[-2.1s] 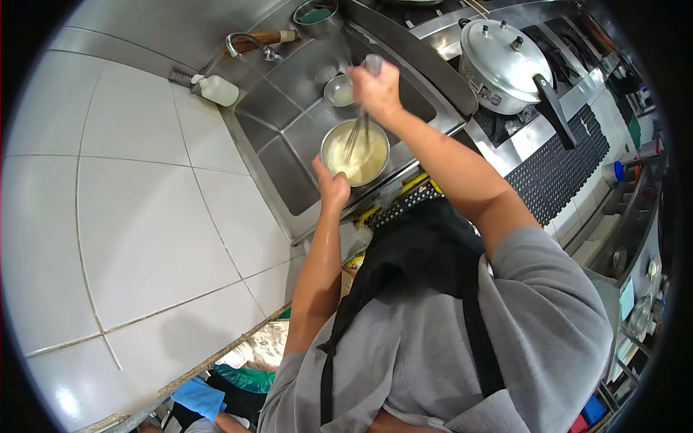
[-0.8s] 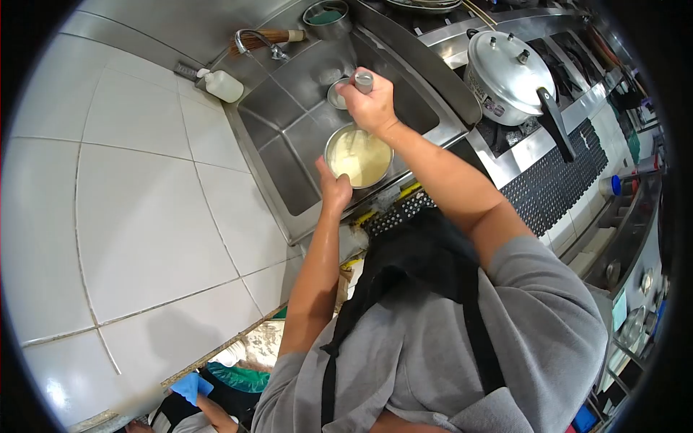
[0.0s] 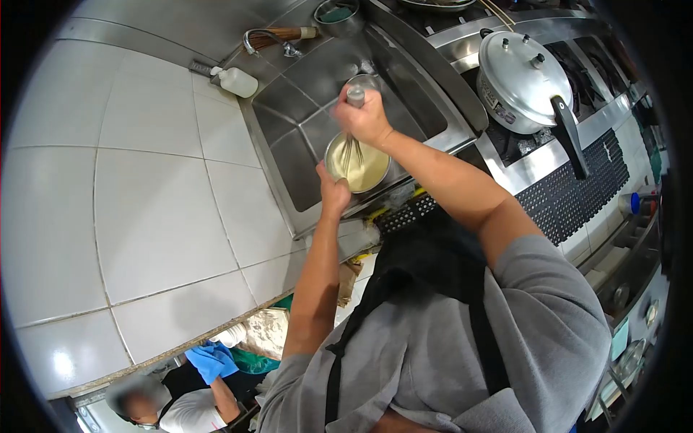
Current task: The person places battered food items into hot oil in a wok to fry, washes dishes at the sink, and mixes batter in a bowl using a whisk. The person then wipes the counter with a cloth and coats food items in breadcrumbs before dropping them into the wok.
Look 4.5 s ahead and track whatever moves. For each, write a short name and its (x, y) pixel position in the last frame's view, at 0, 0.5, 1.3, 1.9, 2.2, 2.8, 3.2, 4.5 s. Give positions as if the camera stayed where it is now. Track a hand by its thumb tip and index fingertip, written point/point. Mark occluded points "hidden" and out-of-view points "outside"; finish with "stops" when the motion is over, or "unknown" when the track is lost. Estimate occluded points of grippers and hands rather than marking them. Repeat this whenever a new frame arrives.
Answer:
steel bowl of batter: (358, 161) (356, 163) (358, 161) (351, 163) (351, 157) (373, 129) (382, 145) hidden
metal whisk: (353, 135) (367, 135) (360, 126) (380, 151) (393, 154) (395, 123) (404, 144) hidden
left hand: (340, 178)/(325, 156) (341, 179)/(326, 157) (340, 179)/(325, 157) (345, 186)/(334, 166) (347, 180)/(343, 160) (364, 142)/(361, 126) (379, 158)/(383, 155) (427, 111)/(421, 105)
right hand: (332, 106)/(341, 109) (344, 105)/(352, 107) (340, 100)/(347, 104) (383, 123)/(388, 129) (417, 168)/(415, 144) (511, 272)/(510, 275) (460, 333)/(458, 336) (495, 337)/(491, 337)

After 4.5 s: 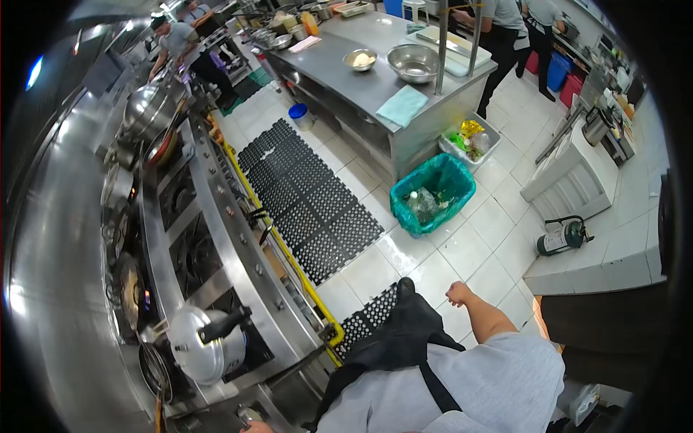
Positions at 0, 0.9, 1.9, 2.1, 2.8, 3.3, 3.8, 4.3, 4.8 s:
light blue cloth: (402, 106) (402, 106) (394, 99) (393, 95) (322, 51) (353, 77) (374, 83) hidden hidden
steel bowl of breadcrumbs: (361, 60) (361, 60) (360, 59) (356, 65) (257, 113) (276, 99) (253, 108) (228, 129) (215, 136)
left hand: (246, 414)/(243, 417) (296, 202)/(296, 200) (347, 60)/(348, 69) (346, 66)/(348, 70) (252, 126)/(253, 127) (268, 110)/(272, 110) (244, 120)/(250, 120) (223, 141)/(227, 141) (215, 147)/(218, 147)
right hand: (447, 292)/(449, 294) (394, 103)/(407, 97) (383, 100)/(398, 86) (382, 98)/(400, 85) (314, 54)/(324, 44) (351, 93)/(356, 79) (342, 82)/(357, 75) (236, 123)/(221, 119) (217, 123)/(211, 124)

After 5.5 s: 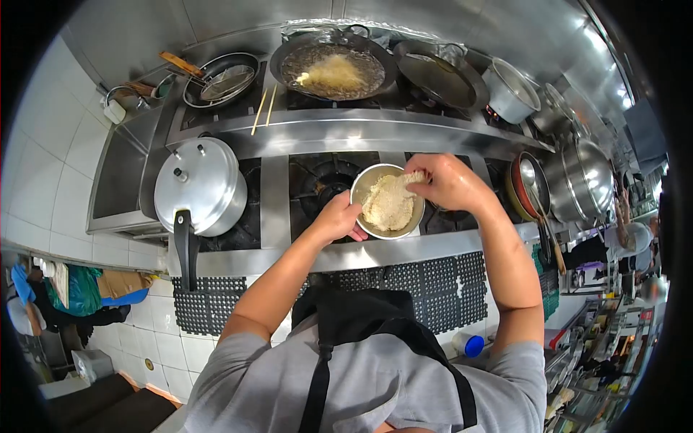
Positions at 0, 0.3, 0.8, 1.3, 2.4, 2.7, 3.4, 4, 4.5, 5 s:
steel bowl of breadcrumbs: (387, 201) (357, 169) (334, 177) (337, 169) (370, 144) (367, 113) (351, 154) (388, 140) (384, 144) (374, 134)
breaded food piece: (409, 179) (364, 81) (308, 55) hidden hidden hidden hidden hidden hidden hidden
breaded food piece: hidden hidden hidden hidden (374, 133) (360, 46) hidden hidden hidden hidden
left hand: (359, 206)/(368, 200) (332, 179)/(339, 171) (312, 187)/(316, 181) (316, 180)/(320, 174) (353, 156)/(354, 148) (349, 127)/(350, 119) (334, 166)/(333, 158) (367, 151)/(368, 139) (364, 152)/(365, 143) (356, 143)/(355, 138)
right hand: (414, 185)/(413, 170) (371, 76)/(369, 66) (310, 49)/(308, 46) (346, 40)/(347, 35) (387, 127)/(379, 119) (372, 37)/(369, 30) (344, 30)/(347, 27) (395, 129)/(377, 118) (397, 138)/(383, 132) (382, 130)/(379, 123)

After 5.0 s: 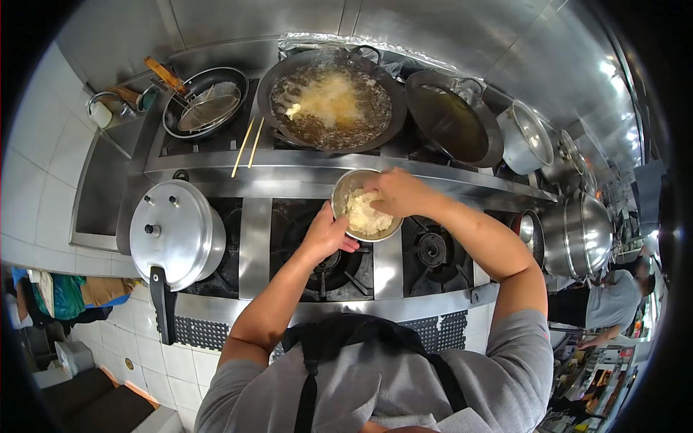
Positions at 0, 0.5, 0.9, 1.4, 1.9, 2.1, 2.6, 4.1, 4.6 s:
steel bowl of breadcrumbs: (367, 205) (361, 203) (349, 220) (373, 212) (384, 231) (381, 223) (369, 178) (362, 218) (352, 198)
breaded food piece: (366, 202) (373, 93) (365, 94) hidden hidden hidden hidden hidden hidden
breaded food piece: hidden hidden hidden hidden hidden (371, 227) (372, 154) hidden hidden
breaded food piece: hidden hidden hidden hidden hidden hidden hidden (363, 226) (364, 208)
left hand: (346, 216)/(345, 204) (337, 217)/(339, 203) (327, 235)/(327, 217) (348, 224)/(353, 212) (358, 239)/(359, 220) (357, 233)/(358, 212) (344, 191)/(345, 172) (337, 231)/(338, 212) (329, 213)/(331, 198)
right hand: (377, 205)/(375, 193) (382, 87)/(379, 80) (363, 47)/(358, 42) (398, 187)/(392, 172) (390, 225)/(373, 209) (385, 222)/(374, 205) (392, 144)/(386, 131) (379, 224)/(371, 208) (381, 198)/(369, 190)

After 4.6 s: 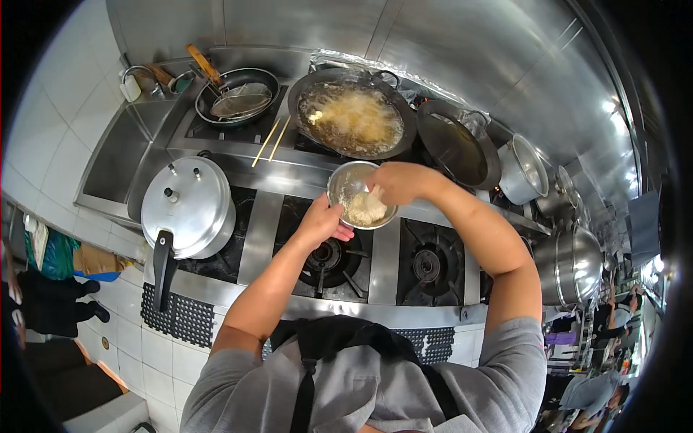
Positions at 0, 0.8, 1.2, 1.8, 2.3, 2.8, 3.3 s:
steel bowl of breadcrumbs: (363, 195) (345, 205) (362, 198) (369, 226) (355, 211) (352, 200) (346, 180)
breaded food piece: (372, 202) (353, 135) hidden hidden hidden hidden hidden
breaded food piece: hidden (345, 216) (360, 210) (360, 241) (347, 219) (351, 202) (331, 83)
left hand: (341, 204)/(343, 193) (324, 219)/(325, 203) (339, 210)/(343, 196) (345, 230)/(349, 214) (339, 220)/(341, 211) (332, 210)/(335, 200) (324, 193)/(328, 183)
right hand: (389, 195)/(378, 189) (362, 127)/(367, 124) (392, 154)/(390, 144) (373, 246)/(353, 235) (364, 229)/(350, 227) (363, 207)/(353, 197) (339, 81)/(336, 74)

